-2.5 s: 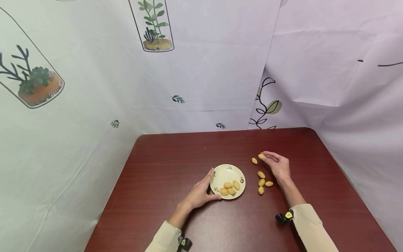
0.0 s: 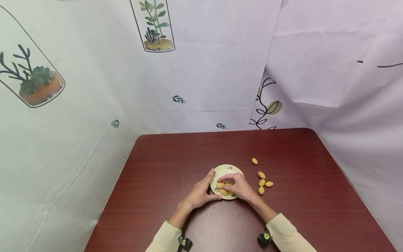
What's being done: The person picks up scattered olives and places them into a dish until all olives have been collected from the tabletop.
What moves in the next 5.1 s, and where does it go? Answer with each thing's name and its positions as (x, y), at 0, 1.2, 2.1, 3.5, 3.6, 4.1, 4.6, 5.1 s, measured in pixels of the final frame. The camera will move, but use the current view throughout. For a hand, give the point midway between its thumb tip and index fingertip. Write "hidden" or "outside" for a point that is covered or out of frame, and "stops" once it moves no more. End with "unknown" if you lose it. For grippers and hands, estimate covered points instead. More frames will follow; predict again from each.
right hand: (216, 187) (218, 184) (234, 173) (261, 173) stops

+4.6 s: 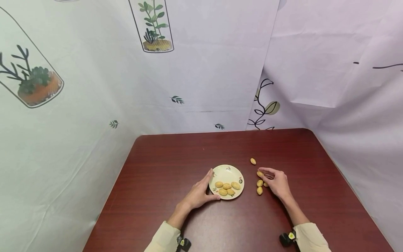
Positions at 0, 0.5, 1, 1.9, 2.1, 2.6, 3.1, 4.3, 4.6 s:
yellow olive: (260, 174) (261, 173) (254, 173) (240, 179) (240, 180) stops
right hand: (258, 174) (259, 173) (252, 173) (237, 180) (237, 180) (237, 181) (239, 180) (261, 172) (265, 177)

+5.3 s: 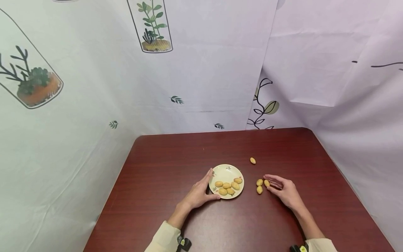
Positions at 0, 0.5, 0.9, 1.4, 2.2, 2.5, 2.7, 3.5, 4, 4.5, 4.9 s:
yellow olive: (267, 183) (266, 183) (266, 183) (266, 180) (246, 175) (238, 176) (235, 177) (229, 179) stops
right hand: (264, 184) (264, 184) (264, 183) (265, 181) (244, 177) (235, 178) (231, 179) (226, 182) (226, 182) (228, 179) (235, 174)

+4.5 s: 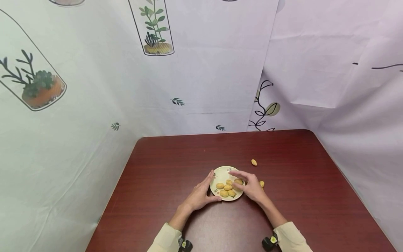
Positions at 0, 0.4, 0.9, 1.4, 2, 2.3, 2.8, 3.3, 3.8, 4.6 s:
yellow olive: (262, 184) (262, 184) (262, 184) (262, 184) (262, 184) (262, 184) (262, 184) (261, 184) (259, 184) (252, 178)
right hand: (229, 180) (236, 176) (245, 174) (257, 177) (260, 181) (259, 182) (258, 184) (258, 186) (258, 185) (250, 179)

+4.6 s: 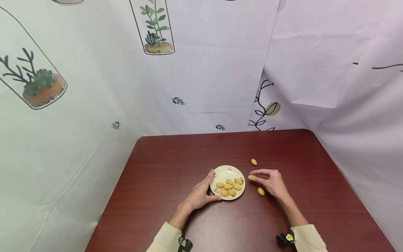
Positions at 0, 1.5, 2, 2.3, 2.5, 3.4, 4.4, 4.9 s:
yellow olive: (252, 178) (224, 179) (223, 180) (223, 177) stops
right hand: (250, 178) (221, 180) (219, 180) (221, 178) (224, 176) (256, 171) (257, 190) (257, 191)

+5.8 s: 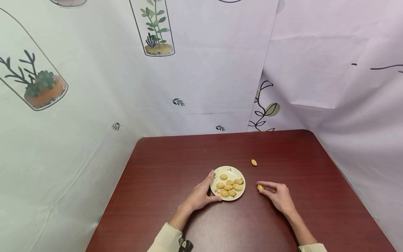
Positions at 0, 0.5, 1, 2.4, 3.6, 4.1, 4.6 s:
yellow olive: (260, 188) (254, 184) (245, 178) (224, 179) (224, 183) stops
right hand: (257, 189) (251, 185) (242, 179) (220, 182) (225, 177) (235, 169) (246, 163)

